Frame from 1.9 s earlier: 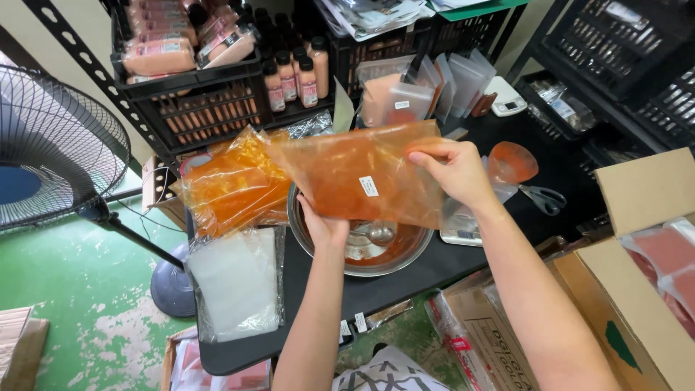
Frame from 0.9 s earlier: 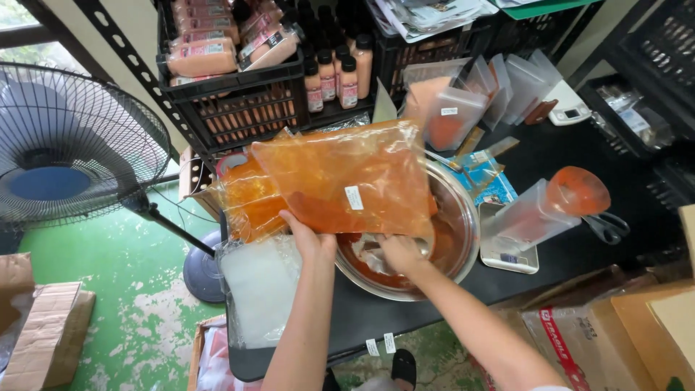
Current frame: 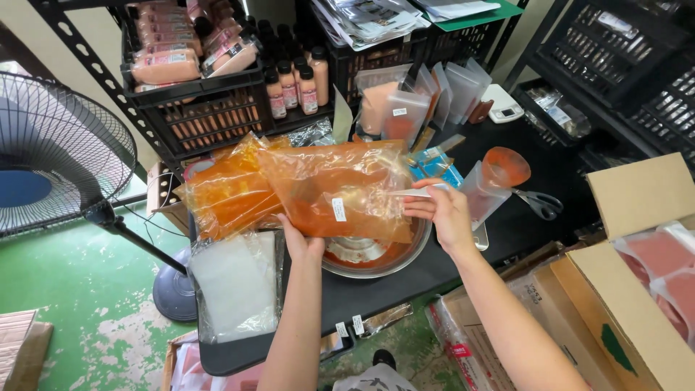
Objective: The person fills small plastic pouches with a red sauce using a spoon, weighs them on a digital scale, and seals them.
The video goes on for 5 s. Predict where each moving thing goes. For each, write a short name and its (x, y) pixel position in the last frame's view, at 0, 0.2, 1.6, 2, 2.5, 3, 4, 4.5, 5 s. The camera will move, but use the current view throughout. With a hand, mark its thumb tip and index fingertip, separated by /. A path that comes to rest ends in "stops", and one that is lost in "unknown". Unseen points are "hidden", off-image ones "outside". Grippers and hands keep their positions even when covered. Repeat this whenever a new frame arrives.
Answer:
orange-stained plastic bag with white label: (339, 193) (351, 199) (380, 158) (403, 145) (392, 150) (379, 153) (360, 175) (347, 197) (346, 196)
metal spoon: (396, 194) (391, 199) (483, 164) (534, 156) (546, 173) (545, 167) (453, 180) (390, 194) (463, 196)
left hand: (275, 208)/(298, 202) (281, 206)/(304, 202) (325, 168)/(340, 167) (350, 156)/(363, 156) (340, 166)/(351, 165) (330, 170)/(343, 167) (312, 193)/(332, 189) (323, 224)/(341, 219) (340, 205)/(355, 202)
right hand: (429, 186)/(414, 185) (402, 197)/(395, 197) (516, 170)/(500, 166) (575, 168)/(557, 163) (575, 184)/(563, 179) (571, 183)/(560, 176) (480, 191)/(465, 185) (398, 197)/(387, 195) (521, 212)/(509, 203)

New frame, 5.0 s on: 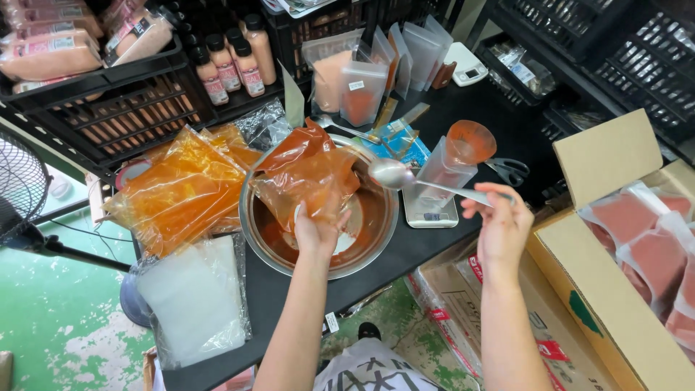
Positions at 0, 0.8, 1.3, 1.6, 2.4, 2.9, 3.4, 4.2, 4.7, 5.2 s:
orange-stained plastic bag with white label: (304, 190) (314, 201) (318, 202) (317, 202) (316, 205) (316, 204) (316, 205) (281, 221) (285, 213) (280, 214)
metal spoon: (429, 186) (373, 208) (351, 219) (345, 219) (335, 229) (328, 235) (320, 245) (320, 234) (321, 226) (318, 239)
orange-stained plastic funnel: (470, 143) (470, 143) (487, 127) (478, 124) (371, 218) (357, 220) stops
left hand: (299, 201)/(316, 195) (369, 216)/(367, 214) (370, 236)/(370, 232) (345, 243)/(347, 229) (320, 249)/(322, 249) (324, 262)/(329, 254) (302, 250)/(303, 247) (285, 265)/(287, 261) (306, 256)/(301, 241) (324, 245)/(324, 241)
right hand: (492, 195)/(478, 186) (467, 176)/(480, 150) (492, 149)/(494, 147) (488, 152)/(491, 147) (377, 237)/(379, 233) (366, 242)/(365, 238) (343, 246)/(341, 246) (309, 261)/(310, 263) (324, 225)/(319, 221) (445, 181)/(460, 148)

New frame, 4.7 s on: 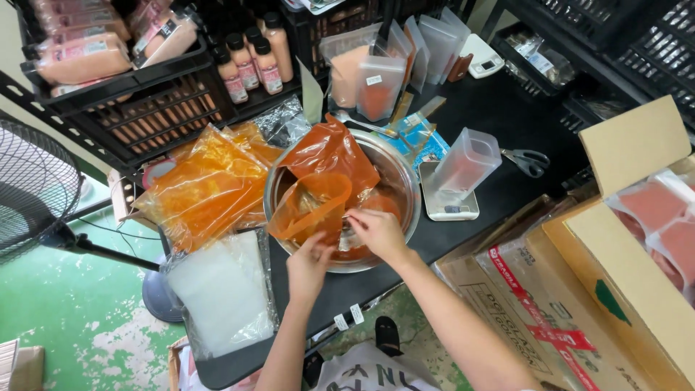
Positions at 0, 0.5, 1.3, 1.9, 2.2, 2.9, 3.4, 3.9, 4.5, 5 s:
orange-stained plastic bag with white label: (309, 209) (305, 210) (305, 210) (305, 210) (305, 210) (310, 209) (315, 211) (335, 205) (341, 205) (340, 197)
metal spoon: (345, 220) (344, 233) (349, 232) (349, 237) (358, 235) (407, 212) (312, 203) (348, 202) (390, 201) (481, 179)
translucent stand-up pouch: (465, 166) (459, 167) (500, 233) (461, 164) stops
left hand: (331, 250)/(325, 236) (350, 238)/(349, 235) (347, 236)/(346, 234) (350, 242)/(350, 242) (366, 239)/(363, 239) (277, 208)/(272, 204) (296, 201)/(295, 203) (318, 201)/(316, 203) (338, 207)/(336, 209) (332, 200)/(331, 201)
right hand: (348, 219)/(343, 215) (467, 172)/(482, 139) (521, 239)/(519, 238) (481, 168)/(480, 165) (373, 241)/(380, 207) (453, 202)/(447, 209) (319, 189)/(315, 188) (334, 192)/(330, 195) (432, 194)/(420, 195) (550, 186)/(544, 182)

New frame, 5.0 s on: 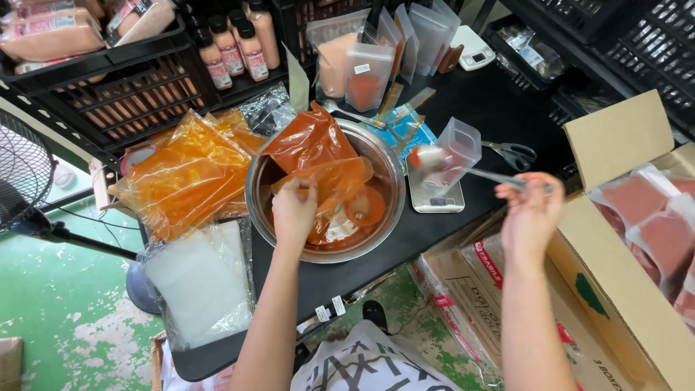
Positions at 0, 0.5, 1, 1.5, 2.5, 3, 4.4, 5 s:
orange-stained plastic bag with white label: (328, 187) (329, 188) (323, 193) (325, 202) (331, 194) stops
metal spoon: (469, 171) (485, 147) (395, 182) (343, 211) hidden hidden hidden hidden
translucent stand-up pouch: (451, 155) (451, 155) (451, 155) (451, 155) (433, 223) (419, 227) outside outside
left hand: (318, 189)/(316, 190) (304, 186)/(303, 188) (301, 192)/(299, 194) (293, 198)/(291, 200) (411, 213)/(410, 204) (402, 207)/(402, 212) (624, 308)/(635, 292) (637, 338)/(645, 328)
right hand: (538, 180)/(533, 175) (506, 154)/(500, 155) (457, 185)/(449, 183) (402, 186)/(400, 188) (446, 231)/(453, 203) (412, 214)/(417, 213) outside outside

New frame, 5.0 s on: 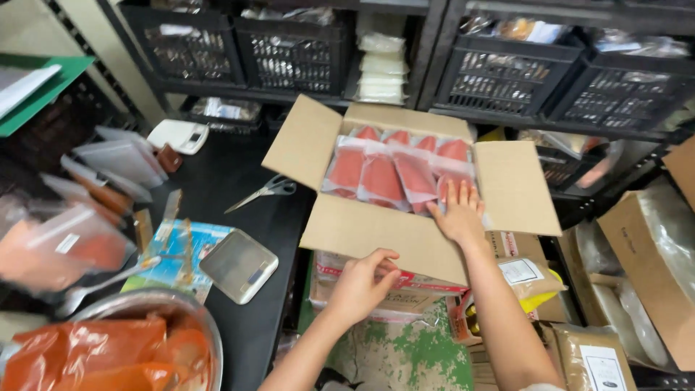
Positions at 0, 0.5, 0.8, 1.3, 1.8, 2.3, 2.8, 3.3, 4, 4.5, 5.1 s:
left hand: (397, 274)/(398, 260) (305, 280)/(287, 248) outside outside outside outside outside outside outside outside outside
right hand: (429, 201)/(451, 180) (290, 258)/(301, 239) outside outside outside outside outside outside outside outside outside

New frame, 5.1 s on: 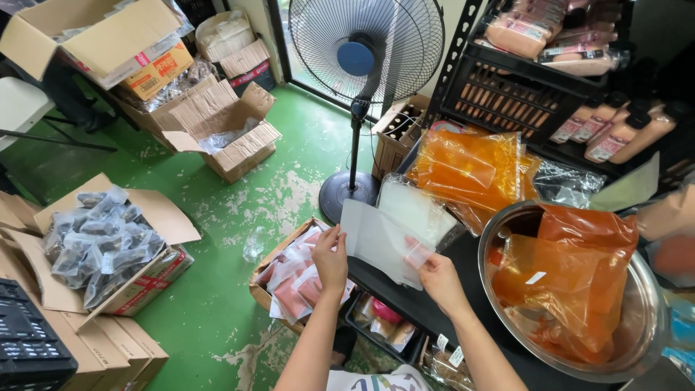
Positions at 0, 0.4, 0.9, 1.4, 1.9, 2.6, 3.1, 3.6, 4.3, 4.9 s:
orange-stained plastic bag with white label: (563, 290) (563, 290) (563, 290) (563, 290) (563, 290) (563, 290) (563, 290) (563, 290) (563, 290) (551, 274)
orange-stained plastic funnel: hidden hidden hidden hidden (585, 325) (688, 344) outside outside outside outside
translucent stand-up pouch: (382, 243) (396, 245) (410, 248) (430, 272) (422, 266) (494, 316) outside outside stops
left hand: (344, 234)/(338, 225) (357, 236)/(352, 225) (372, 234)/(371, 234) (427, 270)/(413, 220) (436, 277)/(451, 246) (526, 351)/(534, 298) outside outside outside (526, 261)/(501, 249)
right hand: (405, 257)/(402, 245) (415, 262)/(414, 249) (433, 265)/(434, 255) (461, 283)/(464, 275) (558, 330)/(559, 341) (686, 378)/(689, 376) outside outside outside (577, 276)/(578, 274)

